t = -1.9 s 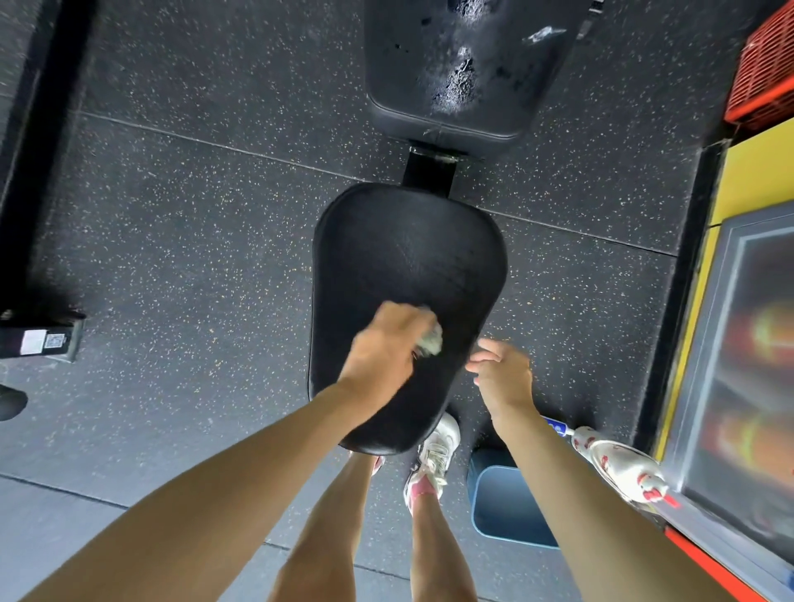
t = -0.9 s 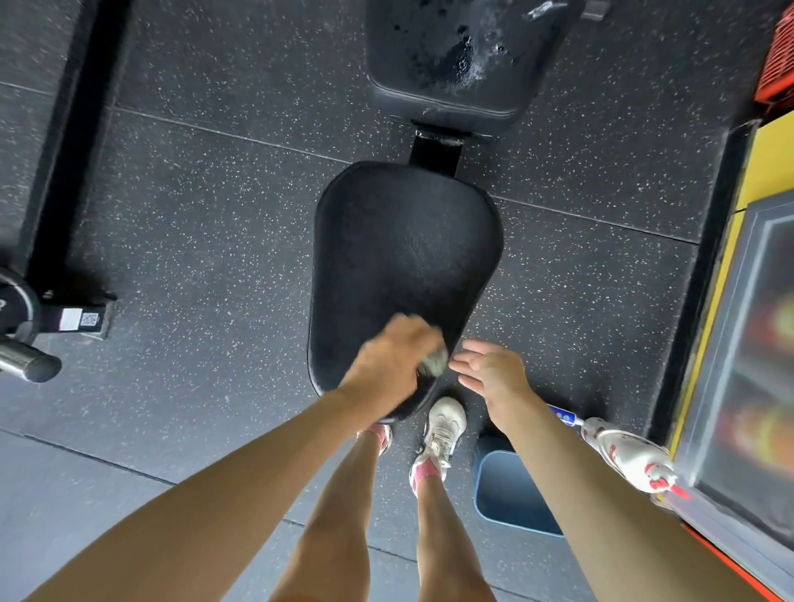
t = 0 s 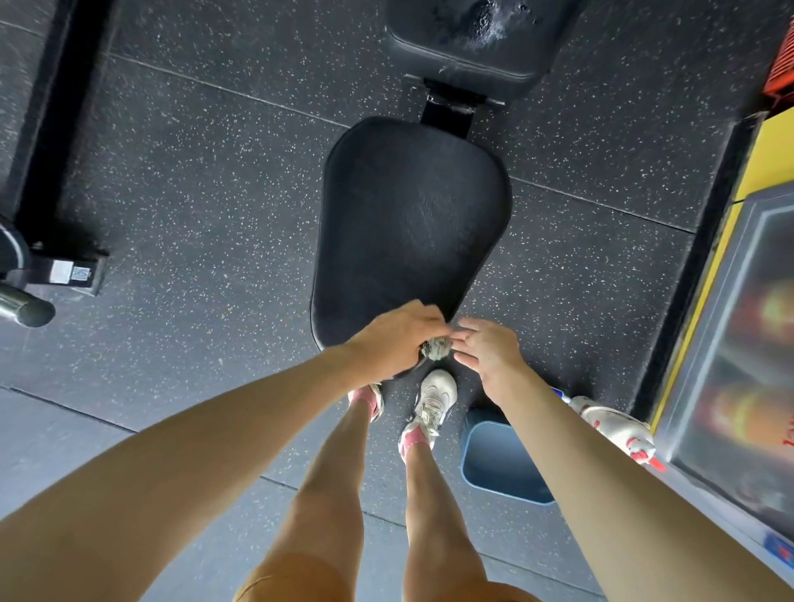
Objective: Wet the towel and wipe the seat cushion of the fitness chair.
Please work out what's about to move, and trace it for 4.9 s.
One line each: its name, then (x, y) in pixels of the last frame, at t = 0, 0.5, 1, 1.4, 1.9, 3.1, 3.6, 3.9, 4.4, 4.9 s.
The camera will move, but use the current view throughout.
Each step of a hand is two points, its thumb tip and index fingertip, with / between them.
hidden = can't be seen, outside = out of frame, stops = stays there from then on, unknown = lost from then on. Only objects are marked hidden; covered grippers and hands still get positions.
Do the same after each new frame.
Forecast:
green mesh scrubbing cloth: (435, 348) (373, 424) (380, 424) (451, 340) (505, 253) (517, 157) (446, 131) (409, 124) (372, 134) (340, 197)
left hand: (404, 336)/(448, 326) (359, 416)/(383, 416) (374, 398)/(389, 404) (425, 326)/(441, 332) (491, 222)/(503, 232) (483, 146)/(502, 132) (409, 133)/(430, 116) (372, 128)/(391, 106) (335, 142)/(360, 111) (311, 224)/(336, 183)
right hand: (472, 344)/(461, 329) (469, 326)/(448, 335) (473, 329)/(447, 338) (508, 312)/(467, 314) (485, 315)/(473, 299) (473, 259)/(506, 242) (460, 226)/(490, 222) (447, 222)/(452, 244) (440, 229)/(480, 217) (455, 298)/(496, 257)

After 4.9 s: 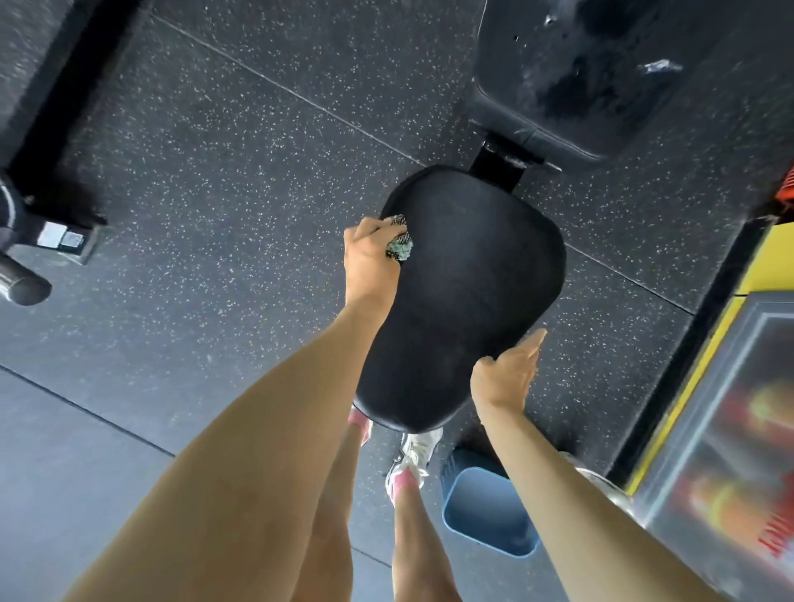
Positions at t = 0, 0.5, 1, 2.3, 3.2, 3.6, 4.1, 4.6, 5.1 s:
green mesh scrubbing cloth: (398, 242) (374, 323) (379, 410) (427, 485) (387, 213) (377, 220) (368, 245) (352, 273) (392, 338)
left hand: (364, 265)/(396, 227) (344, 356)/(370, 310) (369, 452)/(372, 396) (397, 479)/(422, 471) (360, 231)/(369, 217) (353, 235)/(361, 223) (343, 252)/(354, 236) (358, 276)/(355, 262) (387, 325)/(395, 321)
right hand: (498, 367)/(543, 332) (490, 401)/(519, 362) (479, 418)/(494, 387) (545, 410)/(547, 377) (422, 265)/(429, 231) (422, 265)/(427, 229) (416, 271)/(424, 232) (398, 300)/(415, 252) (400, 350)/(424, 302)

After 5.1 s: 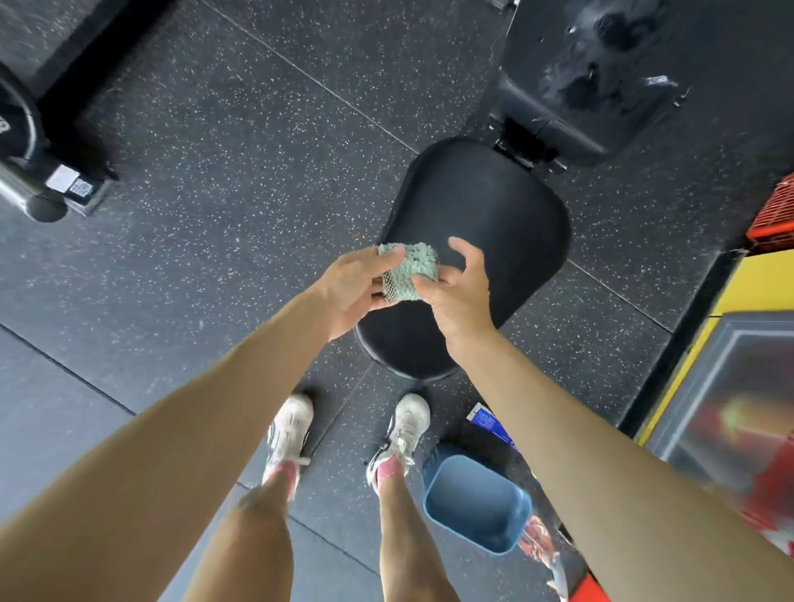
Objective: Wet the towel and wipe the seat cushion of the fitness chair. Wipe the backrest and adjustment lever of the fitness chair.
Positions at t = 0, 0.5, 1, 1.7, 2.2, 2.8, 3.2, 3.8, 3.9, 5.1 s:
green mesh scrubbing cloth: (408, 272) (332, 327) (322, 344) (369, 377) (342, 349) (364, 365) (390, 392) (370, 381) (422, 393) (429, 400)
left hand: (408, 251)/(412, 260) (342, 352)/(346, 324) (321, 346)/(311, 332) (364, 378)/(360, 377) (336, 359)/(337, 345) (357, 372)/(359, 360) (373, 386)/(385, 385) (393, 405)/(402, 388) (416, 400)/(425, 389) (382, 400)/(413, 391)
right hand: (414, 283)/(441, 244) (341, 339)/(377, 293) (398, 398)/(417, 349) (394, 357)/(417, 364) (397, 359)/(407, 361) (380, 368)/(450, 379) (427, 383)/(464, 380) (446, 381)/(449, 359) stops

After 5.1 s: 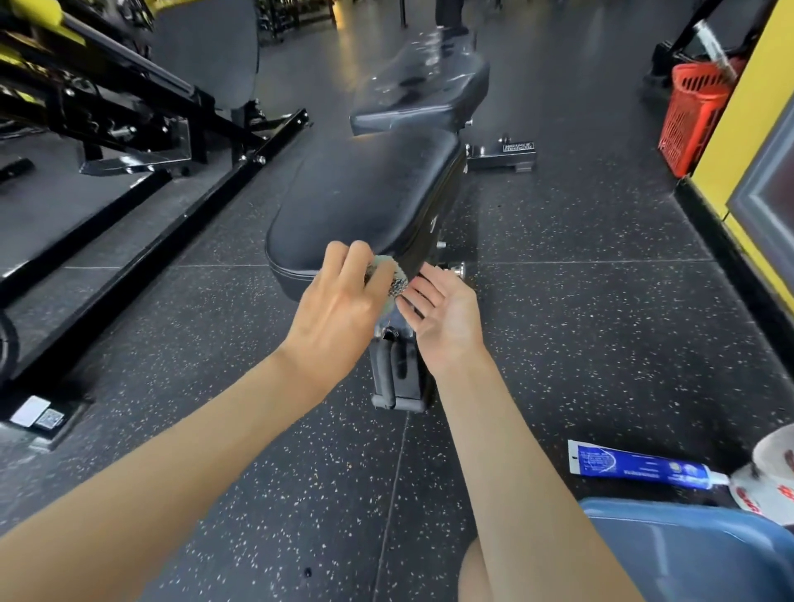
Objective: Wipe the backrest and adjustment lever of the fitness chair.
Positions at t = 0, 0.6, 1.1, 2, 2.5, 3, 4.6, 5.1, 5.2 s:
green mesh scrubbing cloth: (393, 279) (319, 327) (344, 316) (386, 298) (390, 315) (395, 332) hidden hidden hidden
left hand: (328, 302)/(368, 280) (274, 362)/(320, 307) (382, 294)/(402, 282) (366, 306)/(371, 319) unknown
right hand: (425, 273)/(409, 266) (432, 274)/(413, 268) (405, 293)/(411, 283) (438, 279)/(407, 280) unknown

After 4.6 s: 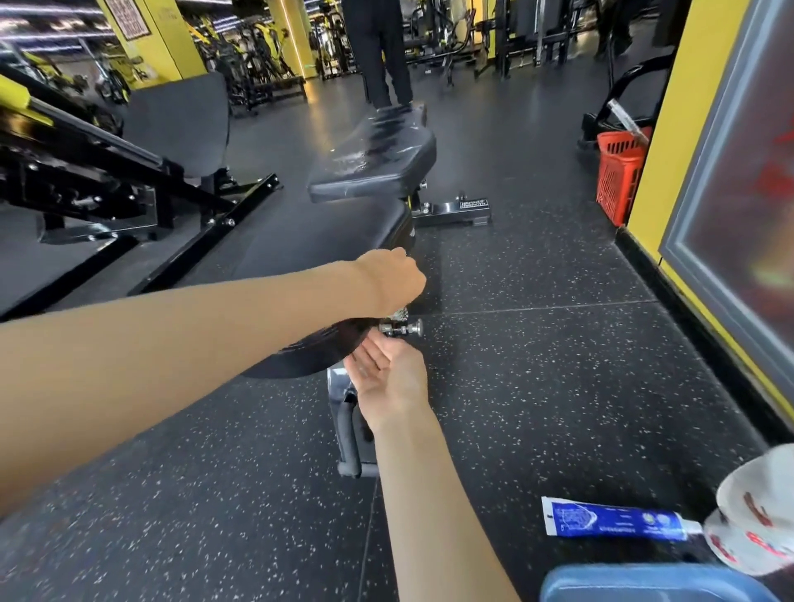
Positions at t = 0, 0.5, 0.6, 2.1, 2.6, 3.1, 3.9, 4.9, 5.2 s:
green mesh scrubbing cloth: hidden hidden hidden hidden (276, 391) (205, 347) (210, 331) (221, 362) (233, 314)

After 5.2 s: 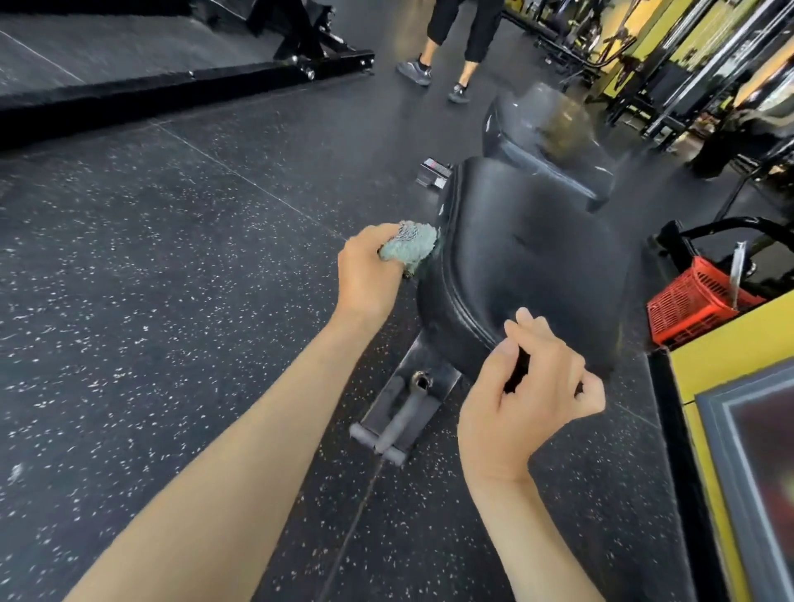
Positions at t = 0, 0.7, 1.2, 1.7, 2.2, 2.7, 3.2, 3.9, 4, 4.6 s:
green mesh scrubbing cloth: (409, 245) (404, 196) (426, 176) (470, 132) (465, 130) (434, 160) (444, 166) (444, 167) (434, 170) (418, 184)
left hand: (386, 261)/(407, 244) (413, 187)/(405, 192) (435, 171)/(419, 176) (468, 137)/(471, 128) (468, 130)/(476, 133) (445, 157)/(446, 170) (450, 173)/(457, 169) (448, 175)/(456, 167) (439, 174)/(449, 169) (421, 198)/(432, 170)
right hand: (516, 337)/(508, 323) (480, 370)/(495, 321) (445, 408)/(455, 332) (478, 249)/(499, 219) (438, 162)/(412, 170) (386, 183)/(384, 205) (422, 233)/(405, 220) (414, 220)/(425, 224) (411, 226)/(420, 230) (368, 253)/(403, 222)

